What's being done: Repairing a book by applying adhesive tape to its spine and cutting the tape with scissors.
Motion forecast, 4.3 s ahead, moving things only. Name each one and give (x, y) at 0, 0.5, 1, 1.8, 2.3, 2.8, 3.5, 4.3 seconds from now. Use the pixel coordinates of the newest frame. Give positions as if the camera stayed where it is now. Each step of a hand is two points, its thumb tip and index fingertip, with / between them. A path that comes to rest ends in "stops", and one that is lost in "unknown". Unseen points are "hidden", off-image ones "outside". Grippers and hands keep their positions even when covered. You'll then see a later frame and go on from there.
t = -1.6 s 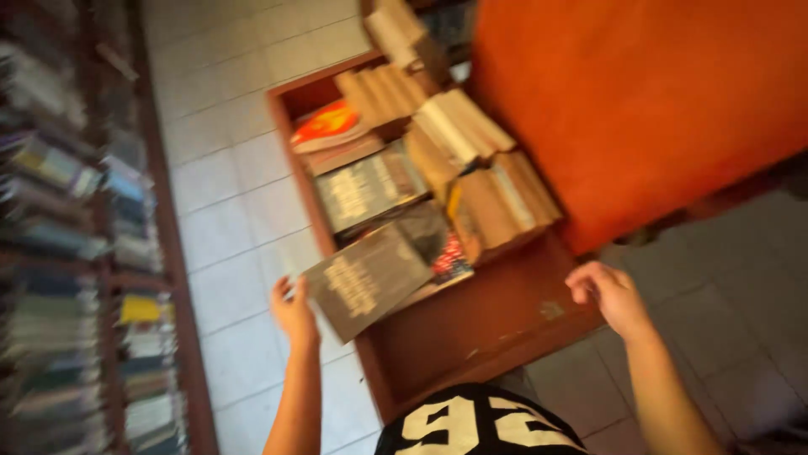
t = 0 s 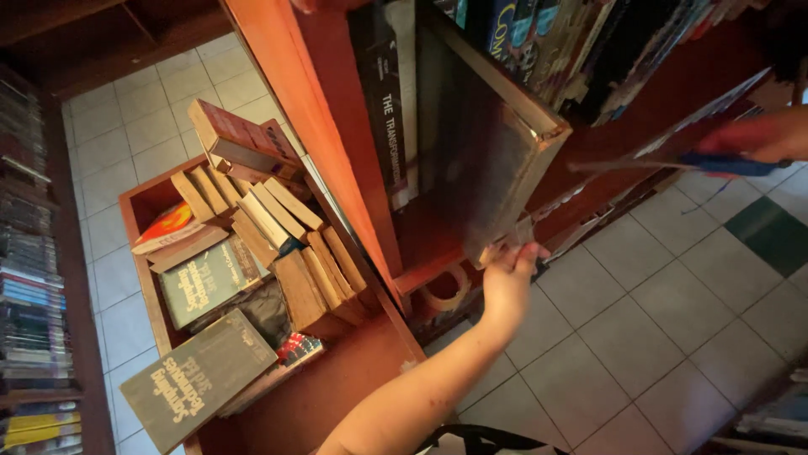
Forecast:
piece of clear tape: (520, 235) (524, 233) (524, 231) (467, 367) (405, 384) (344, 391) (151, 438) (103, 403)
left hand: (532, 246)/(543, 255) (537, 243)/(544, 252) (534, 243)/(546, 253) (462, 377)/(471, 376) (399, 395)/(408, 390) (339, 403)/(351, 402) outside/(153, 453) (66, 417)/(108, 401)

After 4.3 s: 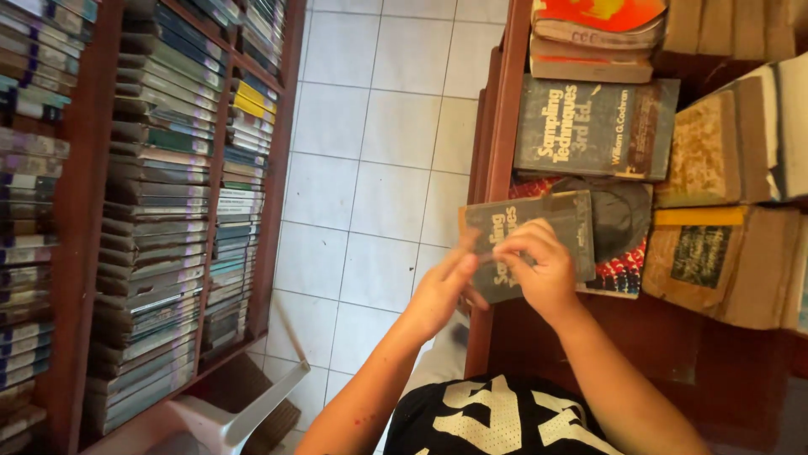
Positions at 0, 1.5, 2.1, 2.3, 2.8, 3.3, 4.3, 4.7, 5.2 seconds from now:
gray Sampling Techniques book: (528, 243) (528, 243) (528, 243) (528, 243) (527, 244) (526, 244) (534, 275) stops
piece of clear tape: (486, 257) (480, 197) (480, 195) (477, 196) (486, 200) (486, 199) hidden hidden hidden
left hand: (465, 259)/(477, 248) (476, 204)/(468, 204) (473, 204)/(463, 202) (475, 204)/(456, 193) (487, 201)/(465, 181) (476, 205)/(463, 174) (466, 278)/(464, 263) (461, 274)/(456, 270) (458, 269)/(450, 269)
right hand: (507, 243)/(509, 245) (492, 207)/(491, 195) (489, 205)/(489, 193) (488, 204)/(493, 176) (503, 203)/(514, 162) (502, 202)/(514, 172) (513, 294)/(517, 272) (493, 303)/(508, 276) (474, 276)/(498, 275)

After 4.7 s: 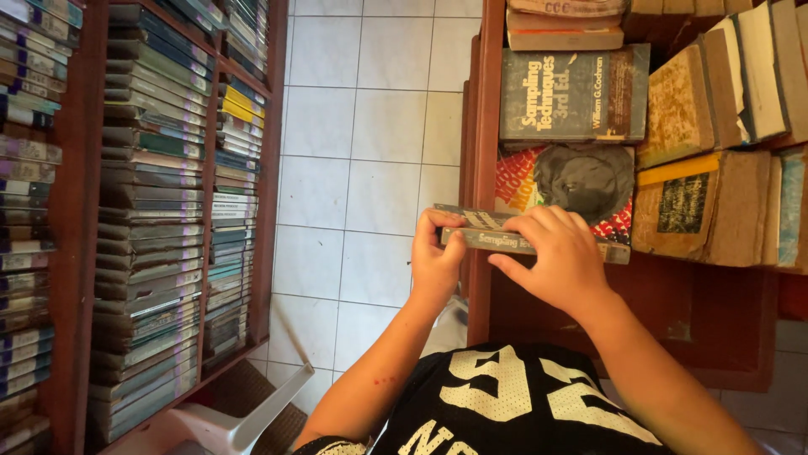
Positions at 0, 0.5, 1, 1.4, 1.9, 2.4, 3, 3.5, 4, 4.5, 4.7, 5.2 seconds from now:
gray Sampling Techniques book: (530, 236) (530, 234) (531, 222) (532, 211) (510, 195) (523, 193) stops
piece of clear tape: hidden hidden hidden hidden hidden hidden outside outside (701, 421) (512, 292) (500, 271) (496, 257)
left hand: (460, 233)/(455, 228) (457, 229)/(450, 229) (442, 213)/(441, 222) (472, 242)/(458, 227) (465, 258)/(470, 239) (589, 315)/(594, 305) outside outside (710, 435)/(691, 422) (504, 302)/(499, 305) (488, 281)/(483, 283) (490, 261)/(482, 268)
right hand: (494, 257)/(507, 230) (474, 231)/(497, 231) (478, 232)/(487, 217) (522, 228)/(507, 214) (511, 259)/(503, 228) outside outside outside (714, 436)/(735, 440) (537, 300)/(525, 276) (521, 274)/(512, 257) (501, 246)/(503, 246)

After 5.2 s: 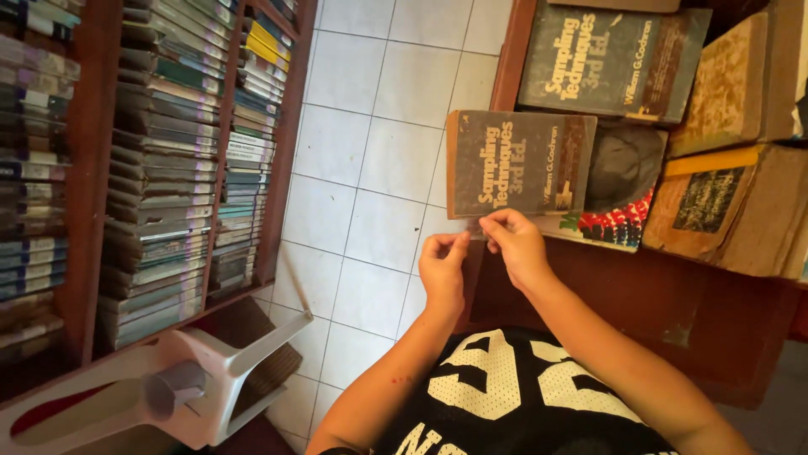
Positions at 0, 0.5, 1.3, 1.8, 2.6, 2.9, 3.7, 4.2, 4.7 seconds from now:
piece of clear tape: (476, 231) (467, 225) (469, 225) (473, 225) (462, 223) (463, 225) hidden hidden hidden
left hand: (468, 234)/(459, 240) (461, 223)/(458, 236) (463, 223)/(458, 235) (461, 224)/(457, 237) (462, 225)/(453, 232) (466, 221)/(446, 235) (463, 225)/(450, 216) (449, 218)/(450, 217) (474, 217)/(460, 202)
right hand: (484, 220)/(487, 220) (476, 216)/(484, 217) (475, 217)/(487, 220) (487, 215)/(503, 201) (452, 214)/(480, 190) (473, 207)/(492, 189) (491, 227)/(489, 204) (599, 199)/(578, 209) (523, 249)/(519, 211)

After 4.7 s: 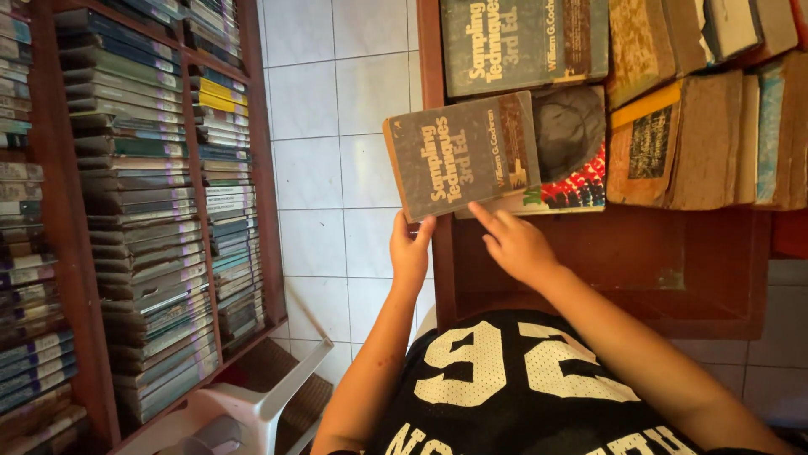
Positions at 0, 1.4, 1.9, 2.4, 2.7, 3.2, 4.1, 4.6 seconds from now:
gray Sampling Techniques book: (462, 155) (464, 217) (488, 252) (486, 247) (483, 257) (524, 165) (481, 155) (481, 155)
left hand: (432, 218)/(417, 207) (388, 233)/(400, 256) (495, 322)/(496, 306) (496, 319)/(495, 299) (458, 304)/(453, 278) (441, 275)/(442, 278) (653, 308)/(644, 307) outside
right hand: (487, 238)/(471, 203) (535, 249)/(540, 213) (604, 301)/(606, 258) (614, 313)/(621, 266) (596, 343)/(615, 298) (594, 231)/(630, 227) (791, 323)/(774, 325) outside

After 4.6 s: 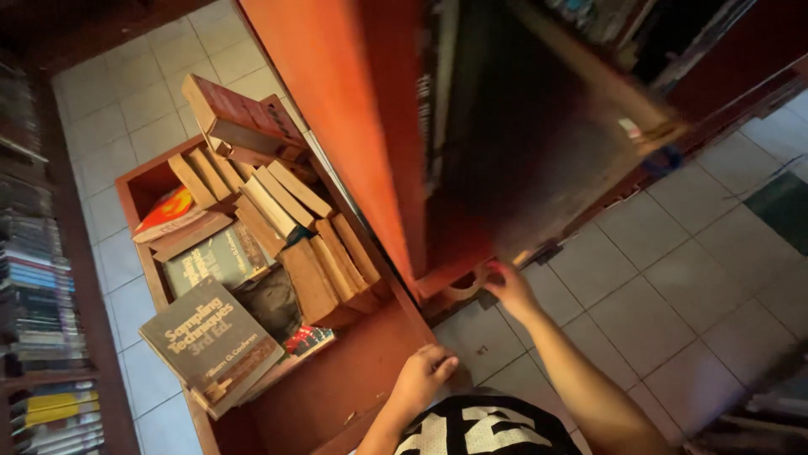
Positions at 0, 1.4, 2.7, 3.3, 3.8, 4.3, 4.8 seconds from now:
blue-handled scissors: (658, 161) (658, 161) (658, 161) (658, 161) (648, 141) (646, 143) (739, 226)
roll of clear adhesive tape: (462, 284) (565, 315) (546, 300) (502, 284) (509, 289) (519, 303) (526, 311)
left hand: (454, 361)/(453, 363) (597, 344)/(580, 346) (564, 307)/(569, 299) (561, 308)/(534, 296) (535, 302)/(539, 299) (544, 316)/(552, 316) (551, 323)/(559, 323)
right hand: (482, 285)/(484, 267) (617, 281)/(602, 274) (540, 209)/(554, 201) (534, 218)/(551, 165) (681, 154)/(649, 125) (681, 163)/(655, 120) (746, 248)/(725, 228)

